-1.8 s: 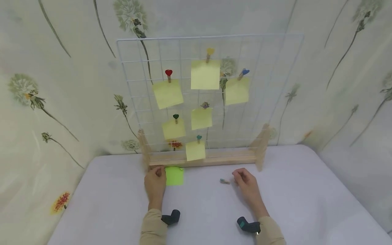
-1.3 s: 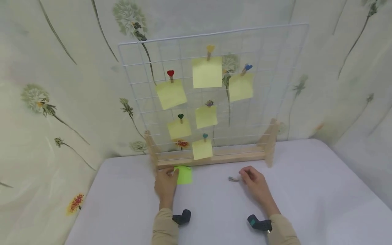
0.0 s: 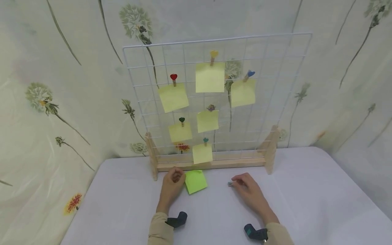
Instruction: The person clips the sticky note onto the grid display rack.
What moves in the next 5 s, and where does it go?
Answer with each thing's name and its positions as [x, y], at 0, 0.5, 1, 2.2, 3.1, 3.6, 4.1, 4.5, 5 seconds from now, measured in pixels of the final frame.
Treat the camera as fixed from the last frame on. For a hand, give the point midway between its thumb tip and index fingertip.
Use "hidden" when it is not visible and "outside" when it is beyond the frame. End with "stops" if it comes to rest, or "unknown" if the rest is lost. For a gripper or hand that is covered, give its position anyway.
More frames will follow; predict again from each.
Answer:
bright green sticky note: [196, 182] [201, 180] [205, 183] [221, 179] [229, 168] [232, 160] [234, 154] [237, 151] [239, 147]
small wooden clothespin with gray-blue tip: [232, 184] [234, 185] [234, 185] [235, 183] [239, 178] [243, 177] [242, 176] [240, 176] [242, 170]
left hand: [193, 172] [198, 172] [203, 172] [220, 168] [227, 158] [229, 150] [232, 145] [235, 142] [236, 138]
right hand: [239, 179] [237, 184] [237, 183] [237, 182] [242, 176] [246, 173] [246, 174] [247, 173] [251, 168]

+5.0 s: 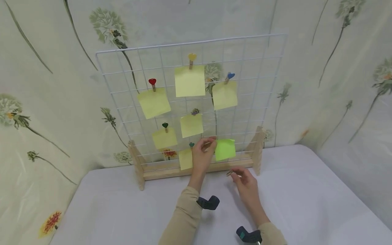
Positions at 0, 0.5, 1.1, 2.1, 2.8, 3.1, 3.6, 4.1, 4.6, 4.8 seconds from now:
bright green sticky note: [225, 150] [225, 144] [227, 141] [227, 137] stops
small wooden clothespin with gray-blue tip: [230, 172] [233, 163] [237, 151] [237, 144] [236, 140] [234, 136] [231, 125] [229, 121] [225, 122] [225, 122]
left hand: [222, 141] [222, 137] [224, 133] [225, 129] [223, 127] stops
right hand: [238, 170] [241, 162] [246, 149] [245, 143] [244, 138] [243, 134] [239, 125] [236, 121] [232, 121] [232, 121]

